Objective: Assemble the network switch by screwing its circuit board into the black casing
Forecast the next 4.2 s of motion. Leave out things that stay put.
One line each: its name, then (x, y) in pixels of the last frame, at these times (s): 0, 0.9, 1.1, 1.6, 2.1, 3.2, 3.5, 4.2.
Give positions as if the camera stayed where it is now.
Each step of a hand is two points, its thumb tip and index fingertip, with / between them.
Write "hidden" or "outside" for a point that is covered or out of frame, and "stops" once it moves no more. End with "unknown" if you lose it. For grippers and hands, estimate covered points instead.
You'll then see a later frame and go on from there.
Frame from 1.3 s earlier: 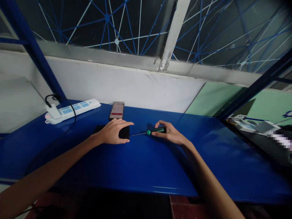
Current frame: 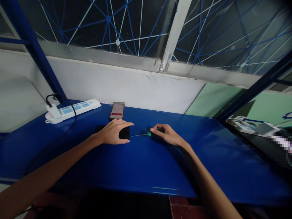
black network switch casing: (114, 133) (114, 132) (113, 132) (114, 132) (110, 137) (117, 145) (118, 145) (120, 138)
green-handled screwdriver: (150, 134) (150, 134) (150, 133) (152, 129) (152, 128) stops
left hand: (129, 141)/(135, 125) (129, 140)/(135, 125) (129, 140)/(135, 125) (121, 140)/(130, 121) (125, 127)/(121, 116) (125, 123)/(119, 117) (129, 132)/(127, 139) (133, 131)/(131, 129)
right hand: (152, 130)/(156, 135) (152, 130)/(159, 137) (152, 128)/(160, 136) (153, 125)/(158, 133) (154, 124)/(159, 132) (156, 123)/(161, 131) stops

